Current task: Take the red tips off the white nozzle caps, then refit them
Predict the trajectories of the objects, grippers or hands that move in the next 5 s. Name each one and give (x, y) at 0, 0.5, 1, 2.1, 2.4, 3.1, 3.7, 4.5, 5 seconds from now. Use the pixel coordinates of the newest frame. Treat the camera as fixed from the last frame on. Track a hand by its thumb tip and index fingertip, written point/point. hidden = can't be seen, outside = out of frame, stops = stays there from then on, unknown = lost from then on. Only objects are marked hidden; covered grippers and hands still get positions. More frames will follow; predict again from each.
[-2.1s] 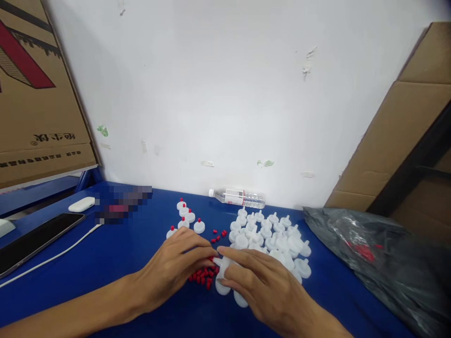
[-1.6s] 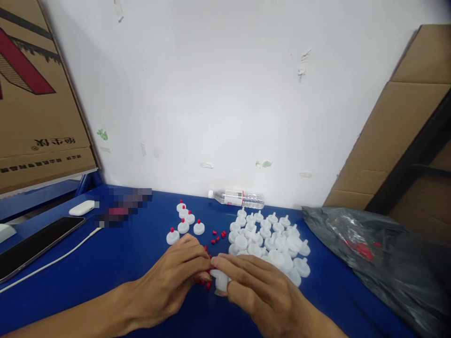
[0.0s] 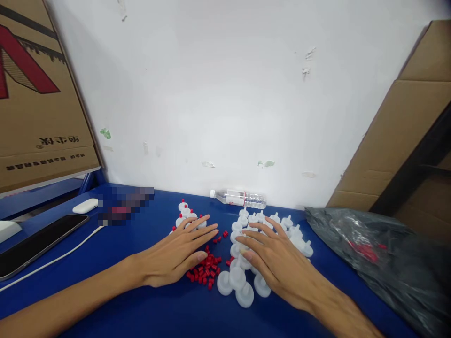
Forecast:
white nozzle cap: (245, 260) (245, 260) (245, 260) (245, 259) (244, 258) (230, 259) (229, 262) (223, 274) (221, 280)
left hand: (203, 254)/(220, 232) (201, 248)/(216, 236) (203, 247)/(216, 237) (198, 239)/(208, 242) (201, 237)/(206, 238) (203, 255)/(220, 256) (208, 265)/(219, 261) (209, 273)/(216, 281) (209, 273)/(206, 294)
right hand: (244, 252)/(234, 242) (246, 249)/(235, 237) (250, 246)/(237, 235) (241, 259)/(241, 252) (247, 257)/(236, 248) (246, 262)/(224, 258) (239, 266)/(223, 261) (229, 283)/(218, 281) (231, 287)/(216, 289)

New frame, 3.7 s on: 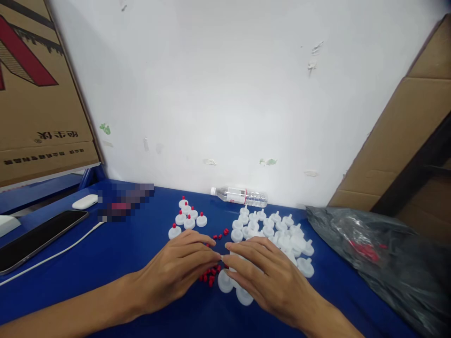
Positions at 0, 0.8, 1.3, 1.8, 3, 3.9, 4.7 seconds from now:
white nozzle cap: (232, 260) (226, 273) (224, 279) (209, 232) (204, 233) stops
white nozzle cap: (240, 277) (240, 277) (240, 277) (240, 277) (239, 275) (237, 265) (227, 272)
left hand: (211, 263)/(221, 259) (212, 271)/(218, 279) (212, 271)/(209, 292) (203, 232)/(206, 232) (174, 246)/(165, 256) (206, 252)/(209, 250) (213, 270)/(218, 264)
right hand: (242, 264)/(226, 260) (233, 281)/(221, 280) (234, 285)/(219, 288) (261, 236)/(250, 224) (233, 288)/(233, 269) (235, 271)/(228, 250) (224, 276)/(223, 256)

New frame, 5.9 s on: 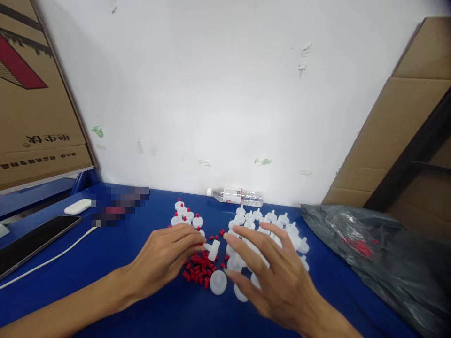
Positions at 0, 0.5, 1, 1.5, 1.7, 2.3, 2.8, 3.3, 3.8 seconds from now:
white nozzle cap: (213, 250) (201, 233) (197, 233) (192, 235) stops
white nozzle cap: (241, 292) (241, 292) (242, 289) (241, 290) (242, 288) (232, 266) (231, 274) (223, 281) (220, 300)
left hand: (200, 246)/(207, 245) (193, 229)/(196, 230) (187, 227)/(193, 228) (180, 235)/(181, 239) (180, 232)/(181, 237) (198, 248)/(208, 244) (203, 278)/(218, 272) (208, 278)/(218, 271) (204, 291)/(206, 309)
right hand: (230, 267)/(226, 240) (247, 271)/(239, 263) (229, 298)/(247, 291) (232, 303)/(247, 292) (237, 299)/(248, 290) (234, 277)/(225, 251) (221, 293)/(227, 261) (217, 294)/(222, 261) (207, 315)/(213, 281)

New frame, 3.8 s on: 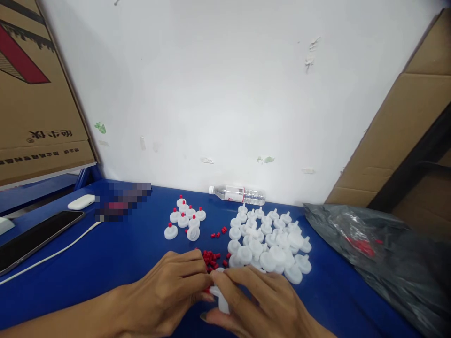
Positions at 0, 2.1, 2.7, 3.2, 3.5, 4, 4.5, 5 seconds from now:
white nozzle cap: (223, 298) (196, 240) (189, 245) (181, 250) (176, 254) (175, 246) stops
left hand: (206, 288)/(209, 306) (189, 235)/(196, 239) (188, 238)/(195, 243) (193, 235)/(188, 244) (178, 256)/(153, 272) (176, 246)/(161, 261) (168, 281)/(156, 288) (188, 270)/(189, 280)

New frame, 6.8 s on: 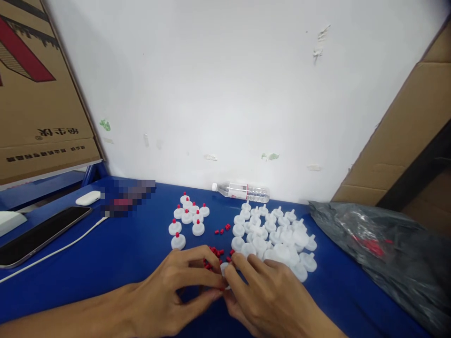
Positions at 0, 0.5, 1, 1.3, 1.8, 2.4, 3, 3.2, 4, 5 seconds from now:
white nozzle cap: (225, 272) (217, 276) (218, 276) (219, 271) (212, 271) (212, 251) (204, 228) (206, 229) (202, 237) hidden
small red tip: (217, 283) (218, 290) (218, 282) (217, 284) (214, 289) (211, 270) hidden hidden hidden hidden
left hand: (216, 290)/(233, 294) (216, 284)/(226, 286) (219, 292)/(223, 282) (220, 297)/(225, 259) (219, 305)/(233, 262) (216, 274)/(226, 244) (203, 228)/(211, 227) (202, 228)/(210, 227) (200, 230)/(210, 229) (207, 246)/(216, 248)
right hand: (229, 280)/(228, 277) (225, 283)/(227, 276) (225, 280)/(225, 272) (229, 284)/(223, 268) (232, 282)/(219, 264) (234, 278)/(215, 258) (240, 276)/(219, 258) (239, 275)/(222, 261) (236, 256)/(236, 249) (229, 274)/(234, 256)

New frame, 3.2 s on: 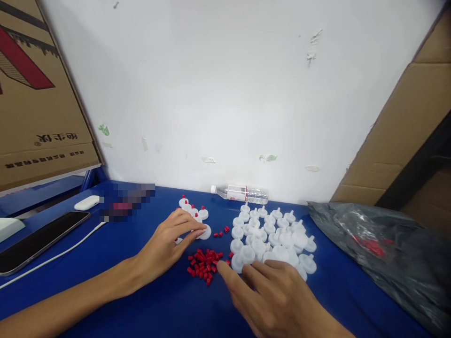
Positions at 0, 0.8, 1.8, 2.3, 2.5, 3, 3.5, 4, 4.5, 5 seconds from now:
white nozzle cap: (237, 264) (237, 263) (238, 272) (234, 261) (232, 262) (226, 272) (220, 288) (215, 249) (203, 226) (208, 228)
small red tip: hidden hidden hidden hidden hidden (211, 267) (207, 255) (204, 243) (206, 231) (208, 221)
left hand: (200, 231)/(208, 230) (199, 233)/(209, 232) (206, 249)/(214, 252) (205, 254)/(222, 245) (208, 263)/(226, 258) (215, 272)/(215, 270) (212, 283)/(210, 297) (206, 248)/(213, 245) (199, 234)/(202, 238) (199, 237)/(210, 232)
right hand: (237, 278)/(220, 265) (235, 259)/(235, 252) (228, 278)/(233, 259) (231, 266)/(227, 251) (230, 266)/(226, 255) (220, 281)/(219, 258) (214, 301)/(214, 270) (228, 273)/(225, 242) (255, 236)/(246, 233) (240, 261)/(247, 254)

